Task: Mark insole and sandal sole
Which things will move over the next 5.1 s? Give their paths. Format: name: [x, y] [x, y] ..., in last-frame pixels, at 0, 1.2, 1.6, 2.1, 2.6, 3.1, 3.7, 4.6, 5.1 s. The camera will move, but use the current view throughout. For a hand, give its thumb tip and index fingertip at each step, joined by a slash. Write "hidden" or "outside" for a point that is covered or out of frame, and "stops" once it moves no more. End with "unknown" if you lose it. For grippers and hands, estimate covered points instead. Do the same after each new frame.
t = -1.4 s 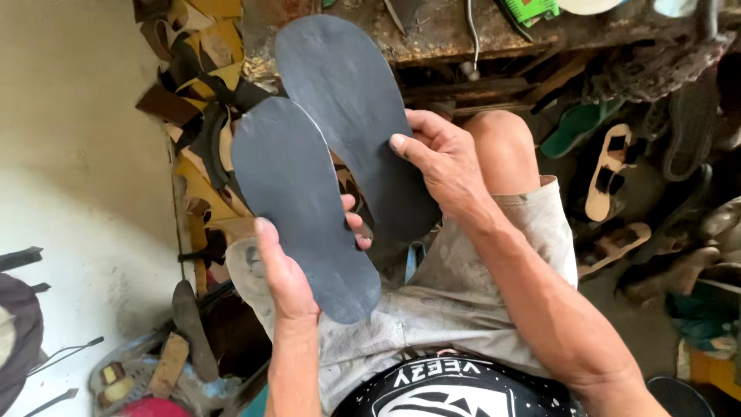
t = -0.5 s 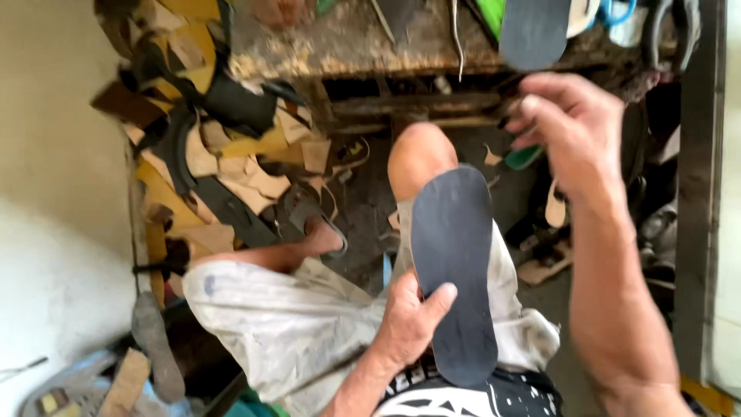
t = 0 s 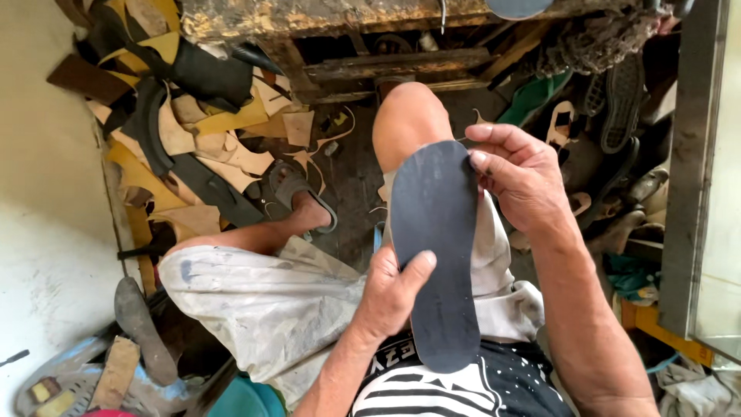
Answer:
black insole: [438, 253] [442, 265] [442, 261] [440, 254] [439, 245] [446, 249] [445, 259] [452, 246] [448, 234]
left hand: [435, 247]/[442, 244] [389, 240]/[439, 233] [388, 238]/[438, 229] [389, 238]/[438, 226] [391, 237]/[433, 223] [410, 231]/[450, 225] [436, 183]/[437, 194] [416, 181]/[422, 176] [413, 173]/[417, 165]
right hand: [475, 155]/[475, 132] [479, 160]/[475, 134] [479, 156]/[472, 131] [477, 155]/[472, 132] [478, 152]/[471, 132] [480, 162]/[474, 141] [468, 206]/[463, 159] [485, 234]/[496, 167] [470, 208]/[483, 162]

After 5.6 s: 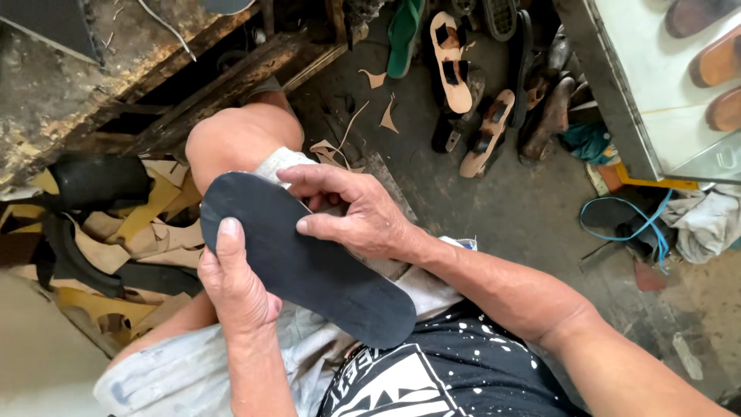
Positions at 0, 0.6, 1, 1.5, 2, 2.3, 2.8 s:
black insole: [303, 258] [328, 253] [304, 261] [287, 261] [275, 264] stops
black insole: [228, 5] [228, 5] [228, 5] [228, 5] outside outside outside
left hand: [233, 215]/[241, 210] [262, 200]/[267, 195] [273, 196]/[262, 205] [236, 204]/[252, 225] [230, 204]/[230, 244] [215, 197]/[219, 248] [207, 196]/[214, 246]
right hand: [295, 228]/[284, 174] [314, 217]/[313, 168] [303, 210]/[293, 167] outside outside outside outside

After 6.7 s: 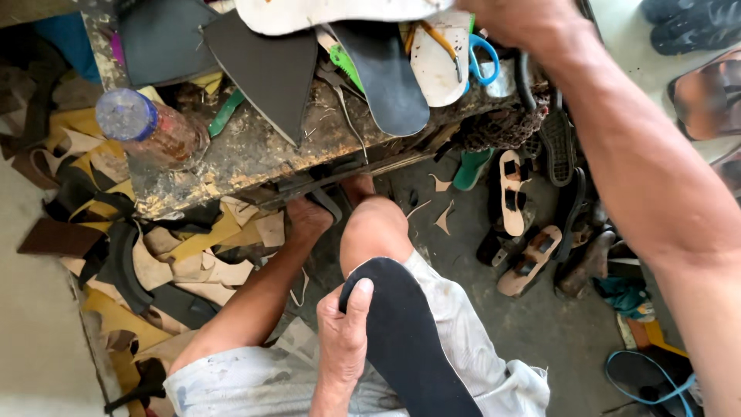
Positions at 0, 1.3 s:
white sole cutout: [342, 10] [233, 19]
right hand: outside [454, 22]/[451, 19]

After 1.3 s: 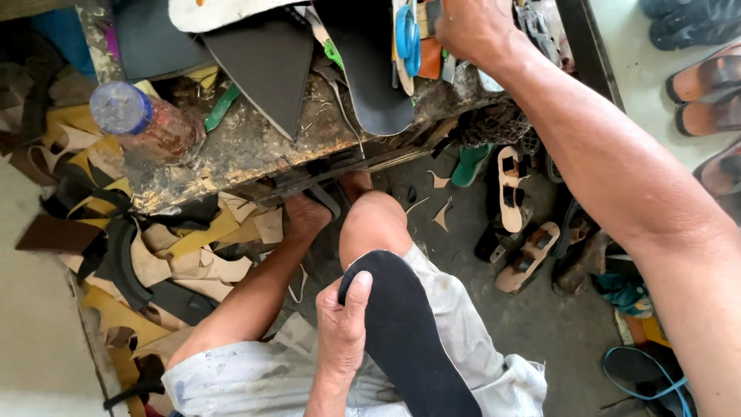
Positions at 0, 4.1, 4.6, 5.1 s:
black insole: [405, 338] [397, 344] [368, 356] [377, 360]
left hand: [365, 275]/[356, 312] [359, 279]/[354, 309] [341, 283]/[341, 317] [343, 288]/[349, 316]
right hand: [454, 15]/[451, 12] [433, 66]/[458, 45] unknown

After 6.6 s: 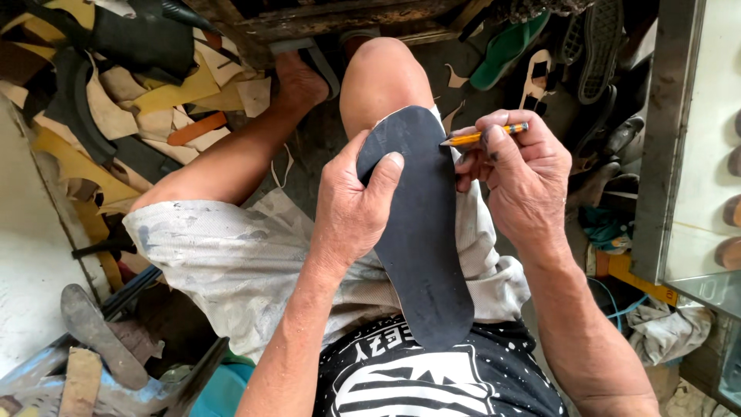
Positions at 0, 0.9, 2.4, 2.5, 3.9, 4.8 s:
black insole: [419, 227] [417, 225] [415, 223] [415, 222] [411, 211] [413, 212]
short orange pencil: [483, 136] [477, 137] [481, 190] [481, 194] [478, 188] [485, 212]
left hand: [395, 153]/[399, 158] [393, 155]/[398, 160] [389, 160]/[395, 154] [389, 160]/[394, 158] [394, 191]/[393, 226] [394, 189]/[391, 229]
right hand: [493, 127]/[486, 130] [483, 126]/[481, 134] [483, 179]/[483, 187] [483, 184]/[483, 192] [478, 178]/[478, 181] [484, 205]/[484, 207]

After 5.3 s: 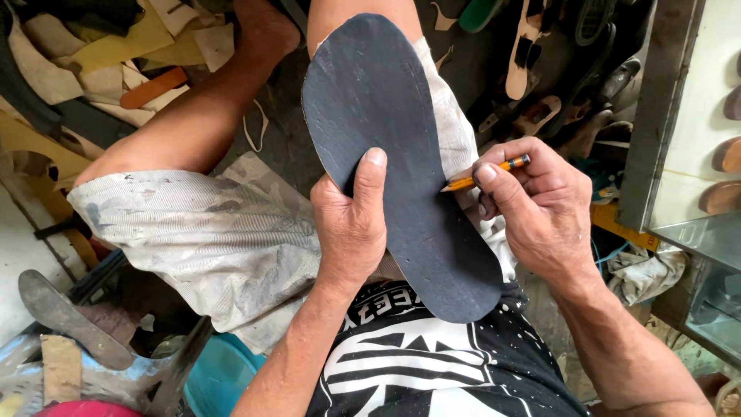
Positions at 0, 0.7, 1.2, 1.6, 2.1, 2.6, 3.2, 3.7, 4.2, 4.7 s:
short orange pencil: [485, 175] [488, 183] [492, 194] [490, 181] [474, 106] [452, 37] [447, 29] [464, 74] [482, 156] [494, 192]
left hand: [379, 145]/[377, 193] [378, 146]/[377, 193] [380, 149]/[376, 193] [376, 141]/[374, 189] [373, 149]/[370, 193] [372, 150]/[366, 195] [372, 152]/[362, 198] [373, 154]/[380, 185] [372, 152]/[377, 182] [372, 150]/[372, 189]
right hand: [485, 165]/[483, 167] [487, 175]/[486, 177] [492, 186]/[490, 188] [490, 171]/[489, 171] [475, 91]/[474, 99] [452, 14]/[455, 29] [444, 6]/[449, 21] [464, 55]/[464, 69] [482, 143]/[484, 153] [494, 181]/[494, 188]

